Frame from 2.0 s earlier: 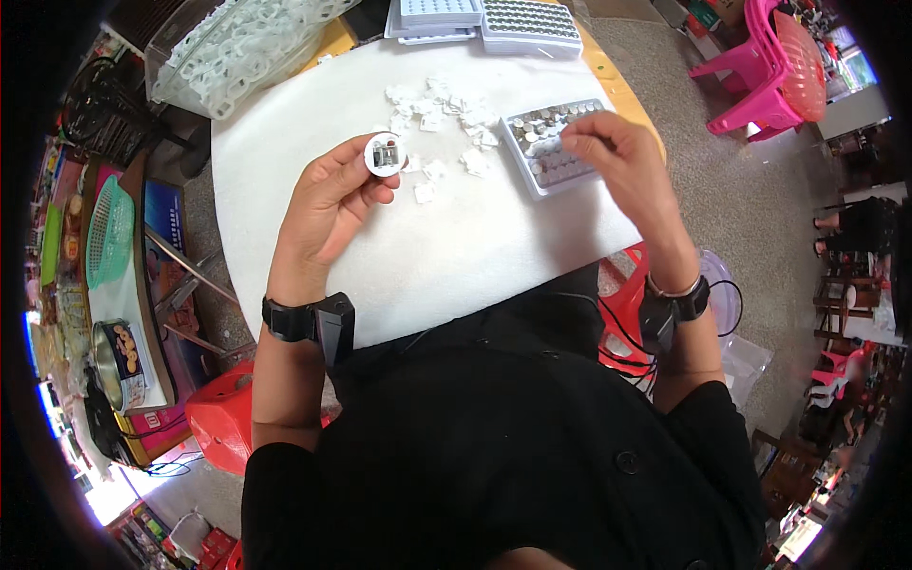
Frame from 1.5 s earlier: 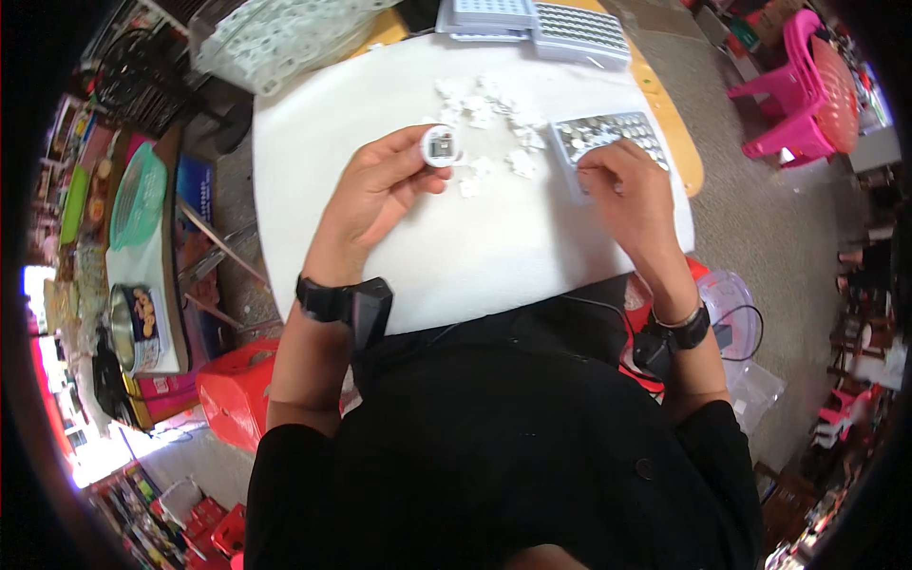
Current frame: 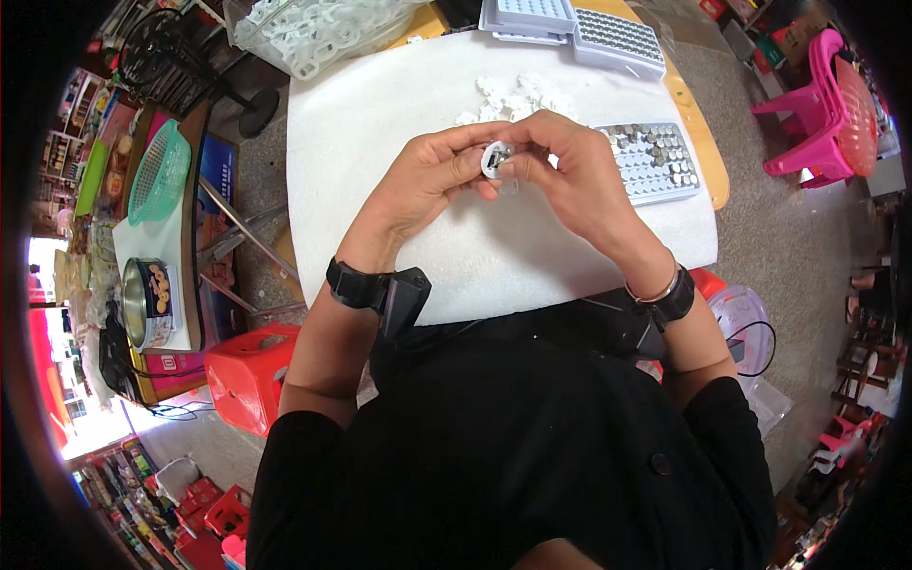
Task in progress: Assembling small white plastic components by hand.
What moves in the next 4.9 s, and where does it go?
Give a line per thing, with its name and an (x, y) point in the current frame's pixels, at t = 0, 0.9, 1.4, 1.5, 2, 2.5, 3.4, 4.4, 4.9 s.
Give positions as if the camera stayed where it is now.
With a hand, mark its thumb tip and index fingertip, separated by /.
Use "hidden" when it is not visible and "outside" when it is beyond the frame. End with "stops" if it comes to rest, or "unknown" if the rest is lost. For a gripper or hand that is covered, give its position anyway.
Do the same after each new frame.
round white plastic LED base: (496, 160) (490, 171) (484, 140) (483, 136) (482, 145) (481, 147) (480, 135) (438, 99) (451, 101)
silver button cell battery: (502, 157) (495, 169) (487, 141) (485, 138) hidden hidden hidden hidden hidden
left hand: (487, 150)/(509, 129) (484, 165)/(507, 139) (467, 137)/(488, 123) (464, 136)/(485, 125) (465, 139)/(484, 130) (469, 140)/(484, 130) (464, 131)/(483, 123) (413, 104)/(435, 93) (424, 106)/(448, 97)
right hand: (510, 164)/(509, 141) (504, 170)/(501, 152) (514, 134)/(508, 122) (511, 139)/(506, 118) (497, 148)/(494, 129) (496, 153)/(497, 132) (487, 157)/(496, 140) (523, 186)/(517, 177) (505, 199)/(506, 195)

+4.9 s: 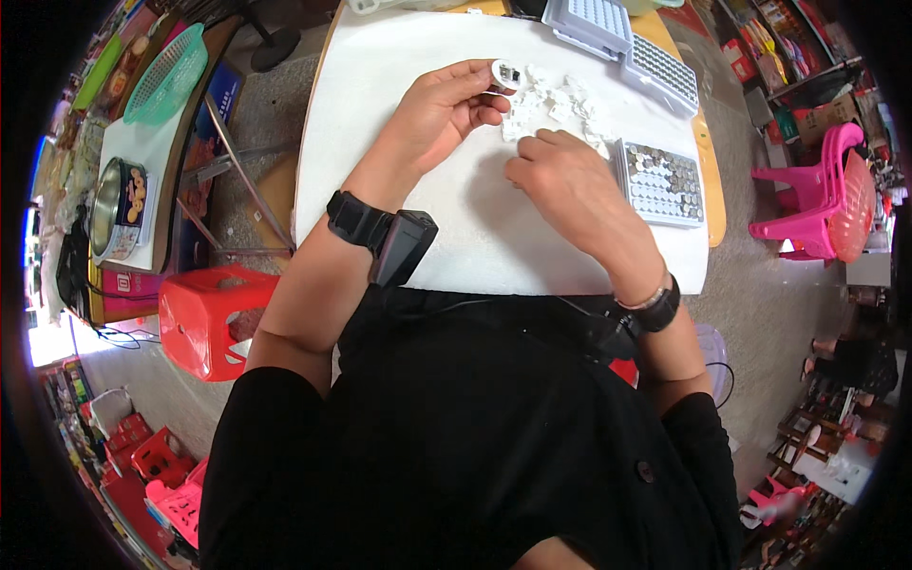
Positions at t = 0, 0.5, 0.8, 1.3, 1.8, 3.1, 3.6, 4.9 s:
round white plastic LED base: (506, 76) (505, 75) (502, 77) (504, 78) (529, 99) (541, 102) (524, 111) hidden
small white plastic battery cover: (533, 171) (524, 173) (512, 185) (509, 179) (542, 95) (543, 99) (525, 107) hidden
left hand: (480, 71)/(502, 71) (480, 70)/(504, 68) (479, 70)/(502, 71) (480, 75)/(503, 71) (508, 98)/(528, 87) (520, 105)/(530, 96) (511, 116)/(518, 102) (511, 118)/(517, 127)
right hand: (530, 182)/(531, 178) (547, 182)/(538, 167) (537, 193)/(533, 175) (529, 191)/(526, 178) (563, 116)/(559, 101) (556, 115)/(557, 96) (535, 122)/(537, 114) (609, 65)/(603, 53)

